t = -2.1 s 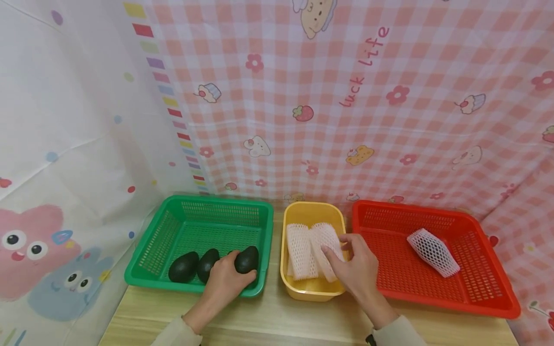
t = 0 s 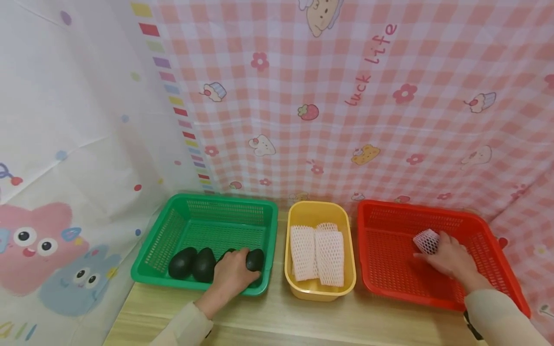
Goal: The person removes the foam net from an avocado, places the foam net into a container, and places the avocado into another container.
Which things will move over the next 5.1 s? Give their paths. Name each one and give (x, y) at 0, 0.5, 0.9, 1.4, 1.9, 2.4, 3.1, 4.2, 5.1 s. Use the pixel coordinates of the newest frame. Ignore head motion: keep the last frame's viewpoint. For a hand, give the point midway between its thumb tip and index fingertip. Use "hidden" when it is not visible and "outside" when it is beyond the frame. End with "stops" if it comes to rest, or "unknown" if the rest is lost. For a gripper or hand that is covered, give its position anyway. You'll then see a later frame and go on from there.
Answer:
dark green avocado: (435, 250) (436, 253) (436, 254) (444, 249) (447, 246) (440, 251) (406, 280) (350, 324) (326, 329)
white foam net: (432, 247) (432, 249) (432, 251) (441, 246) (444, 243) (437, 249) (402, 277) (345, 322) (323, 327)
left hand: (254, 259) (253, 259) (252, 259) (245, 255) (243, 247) (249, 248) (268, 265) (294, 303) (302, 313)
right hand: (420, 241) (426, 250) (428, 253) (436, 244) (437, 241) (427, 246) (394, 272) (340, 315) (317, 321)

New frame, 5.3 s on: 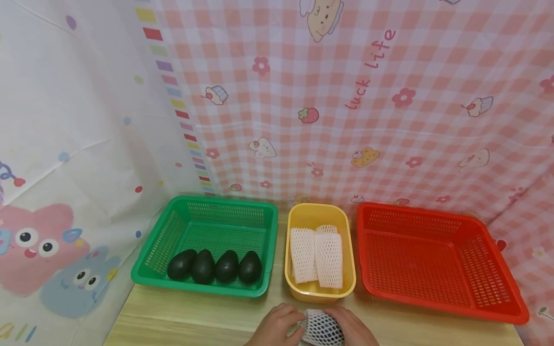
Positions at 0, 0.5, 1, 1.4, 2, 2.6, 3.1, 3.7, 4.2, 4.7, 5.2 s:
dark green avocado: (326, 331) (330, 331) (331, 333) (325, 333) (318, 334) (308, 329) (299, 327) (287, 315) (275, 290) (259, 267) (248, 248)
white foam net: (323, 329) (327, 329) (331, 331) (329, 331) (329, 331) (336, 330) (346, 330) (352, 331) (359, 302) (359, 277) (354, 261)
left hand: (303, 317) (305, 317) (312, 321) (314, 326) (317, 329) (310, 322) (300, 318) (288, 308) (276, 284) (262, 262) (252, 244)
right hand: (316, 322) (323, 321) (330, 325) (331, 326) (332, 329) (340, 325) (350, 324) (357, 323) (366, 299) (365, 278) (359, 263)

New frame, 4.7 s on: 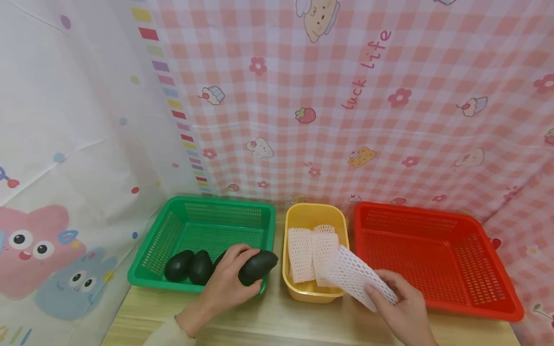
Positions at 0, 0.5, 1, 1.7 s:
dark green avocado: (257, 267) (246, 248) (240, 234) (245, 237)
white foam net: (357, 277) (352, 260) (340, 254) (333, 250)
left hand: (260, 262) (250, 244) (243, 231) (246, 233)
right hand: (362, 277) (356, 262) (344, 254) (338, 250)

